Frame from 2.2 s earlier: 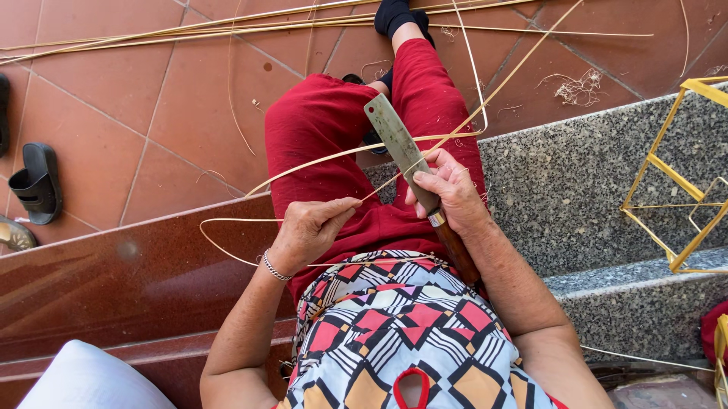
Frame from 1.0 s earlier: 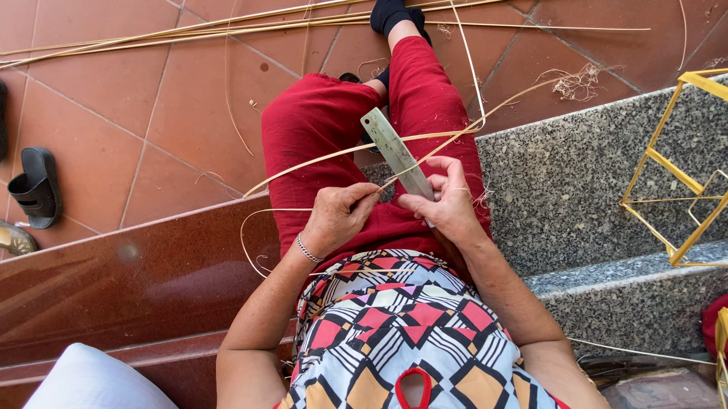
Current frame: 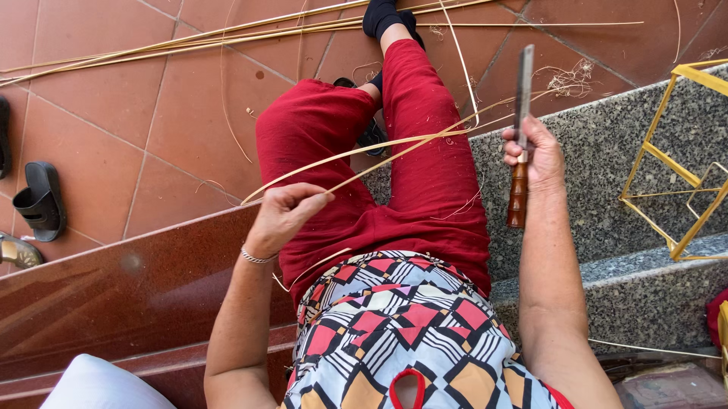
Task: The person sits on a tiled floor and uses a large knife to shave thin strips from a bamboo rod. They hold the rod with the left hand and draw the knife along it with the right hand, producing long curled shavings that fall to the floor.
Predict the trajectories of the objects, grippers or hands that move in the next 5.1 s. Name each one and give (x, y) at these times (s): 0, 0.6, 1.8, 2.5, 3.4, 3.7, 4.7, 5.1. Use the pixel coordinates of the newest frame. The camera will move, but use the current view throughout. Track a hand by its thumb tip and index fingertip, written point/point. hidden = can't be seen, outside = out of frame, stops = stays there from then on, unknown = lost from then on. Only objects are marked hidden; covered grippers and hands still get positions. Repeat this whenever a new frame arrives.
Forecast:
large knife with wooden handle: (521, 142) (443, 189) (441, 162) (430, 174) (427, 176) (429, 172) (478, 139) (525, 120)
long thin bamboo strip: (364, 174) (377, 167) (359, 184) (365, 180) (372, 195) (362, 200) (341, 198) (325, 198)
left hand: (322, 198)/(330, 195) (343, 190)/(347, 187) (293, 230)/(296, 227) (337, 204)/(340, 194) (350, 216)/(353, 205) (336, 222)/(339, 212) (293, 229)/(295, 219) (269, 232)/(273, 223)
right hand: (527, 110)/(516, 108) (443, 168)/(423, 159) (442, 147)/(440, 128) (431, 162)/(434, 140) (425, 165)/(422, 158) (429, 161)/(426, 152) (483, 128)/(484, 123) (527, 105)/(530, 102)

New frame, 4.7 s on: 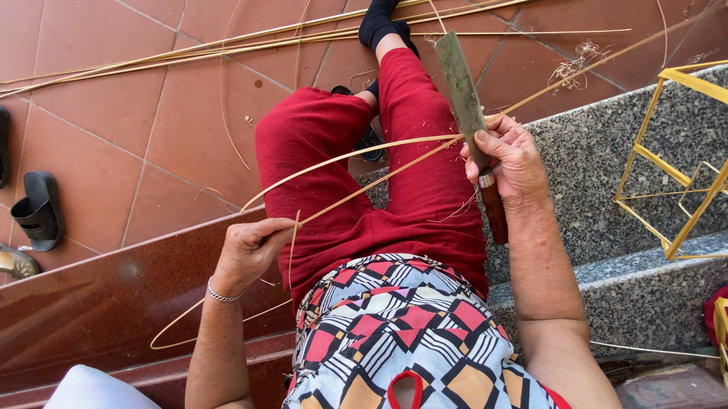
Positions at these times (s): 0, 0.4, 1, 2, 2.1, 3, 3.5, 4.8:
large knife with wooden handle: (477, 144) (522, 126) (565, 119) (395, 197) (397, 199) (452, 155) (470, 147) (579, 111)
long thin bamboo strip: (341, 202) (324, 202) (307, 189) (368, 198) (366, 201) (344, 217) (329, 218) (233, 228)
left hand: (293, 233)/(295, 223) (270, 236)/(273, 227) (275, 220)/(279, 210) (351, 214)/(350, 204) (351, 216)/(351, 208) (308, 242)/(313, 237) (274, 255)/(279, 247) (188, 258)/(189, 249)
right hand: (481, 134)/(482, 128) (524, 112)/(527, 109) (575, 104)/(560, 75) (398, 188)/(393, 178) (400, 188)/(395, 181) (458, 148)/(458, 140) (477, 136)/(477, 129) (591, 87)/(593, 83)

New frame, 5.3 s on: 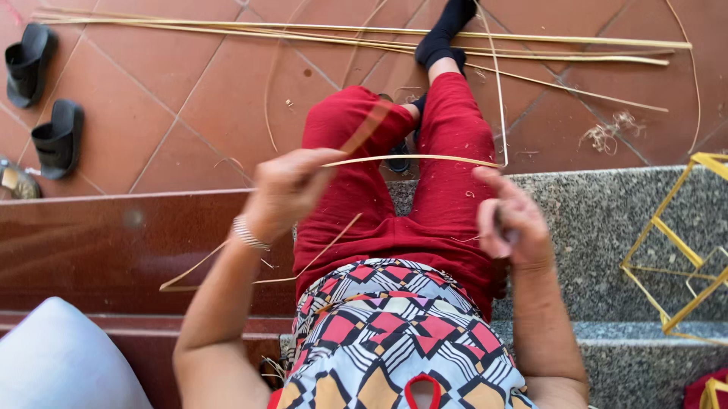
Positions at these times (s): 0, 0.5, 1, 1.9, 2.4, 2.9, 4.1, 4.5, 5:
large knife with wooden handle: (504, 225) (535, 164) (571, 115) (613, 59) (601, 59) (538, 100) (514, 219) (412, 245) (458, 226)
long thin bamboo strip: (347, 148) (337, 187) (277, 82) outside outside outside hidden hidden hidden
long thin bamboo strip: (500, 166) (500, 166) (500, 166) (500, 166) (500, 166) (500, 166) (539, 145) (491, 157) (541, 151)
left hand: (320, 172)/(331, 158) (288, 208)/(285, 188) (48, 109)/(39, 130) outside outside (355, 181)/(338, 176) (334, 226)/(346, 222) (376, 226)/(387, 215) (334, 230)/(350, 228)
right hand: (510, 208)/(482, 174) (546, 146)/(523, 137) unknown

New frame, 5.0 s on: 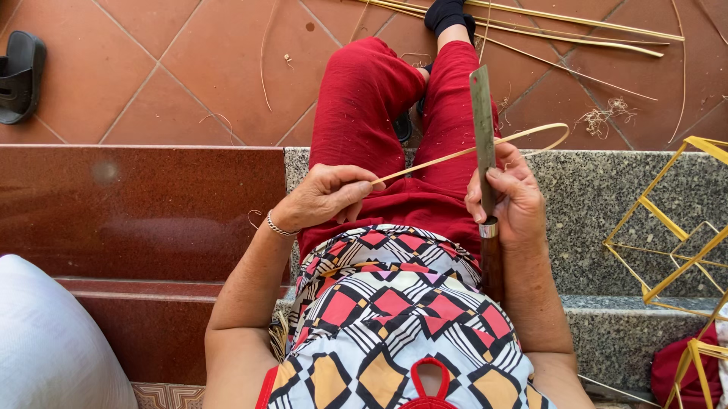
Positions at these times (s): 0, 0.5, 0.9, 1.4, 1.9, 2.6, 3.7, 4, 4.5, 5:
large knife with wooden handle: (487, 187) (453, 193) (462, 191) (475, 191) (433, 200) (435, 194) (456, 184) (460, 180) (433, 190) (423, 201)
long thin bamboo strip: (552, 126) (576, 101) (580, 108) (583, 110) (548, 101) (514, 130) (511, 133) (529, 127) (530, 114) (495, 121)
left hand: (367, 188)/(381, 187) (383, 169)/(399, 179) (365, 156)/(365, 132) (391, 183)/(372, 116) (409, 182)/(407, 173) (351, 212)/(349, 210) (249, 233)/(247, 230) (189, 239)/(193, 236) (332, 195)/(329, 163) (390, 193)/(393, 189)
right hand: (493, 172)/(486, 145) (457, 185)/(446, 157) (470, 179)/(460, 150) (485, 180)/(466, 146) (437, 192)/(428, 167) (439, 181)/(433, 164) (460, 166)/(459, 152) (465, 158)/(465, 145) (434, 168)/(437, 152) (422, 185)/(417, 170)

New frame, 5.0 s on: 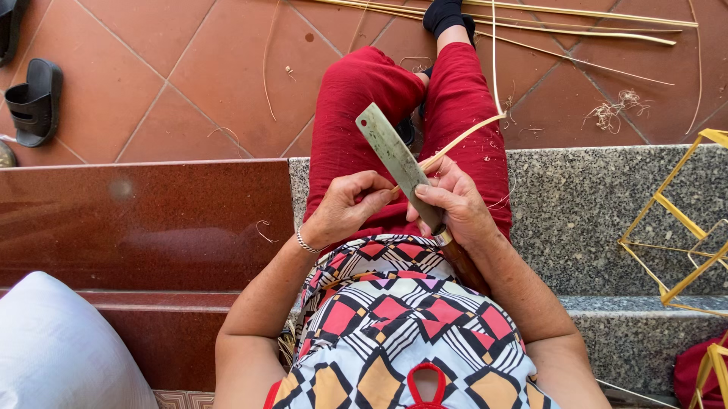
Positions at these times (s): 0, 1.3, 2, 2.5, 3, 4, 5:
large knife with wooden handle: (423, 202) (442, 184) (430, 185) (423, 196) (422, 193) (448, 171) (383, 205)
long thin bamboo strip: (495, 117) (499, 107) (481, 113) (464, 113) (468, 108) (422, 149) (324, 146)
left hand: (390, 196)/(393, 192) (290, 250)/(293, 247) (330, 219)/(334, 197) (387, 193)/(387, 190) (352, 220)/(352, 217) (350, 193)/(346, 187) (309, 189)/(317, 194)
right hand: (421, 186)/(416, 171) (445, 163)/(443, 150) (430, 163)/(429, 150) (420, 176)/(416, 165) (426, 169)/(421, 160) (450, 150)/(447, 135) (376, 195)/(349, 167)

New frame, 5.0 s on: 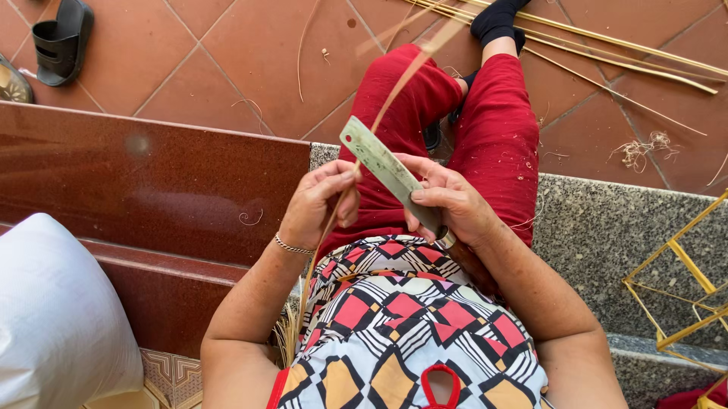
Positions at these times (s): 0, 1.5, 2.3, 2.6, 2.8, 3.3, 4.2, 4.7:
large knife with wooden handle: (419, 204) (466, 204) (435, 215) (436, 214) (442, 209) (451, 207) (459, 199) (452, 206)
long thin bamboo strip: (370, 134) (472, 140) (470, 145) (478, 147) (483, 151) (484, 154) (494, 146) (492, 153)
left hand: (346, 175)/(353, 180) (403, 189)/(405, 196) (392, 206)/(393, 206) (388, 212)/(388, 208) (377, 217)/(377, 214) (356, 227)/(357, 224) (380, 212)/(383, 193) (412, 195)/(413, 191)
right hand: (416, 193)/(390, 160) (468, 185)/(444, 167) (434, 201)/(421, 178) (434, 199)/(425, 189) (443, 195)/(436, 182) (454, 189)/(447, 180) (461, 177)/(459, 164) (453, 186)/(447, 178)

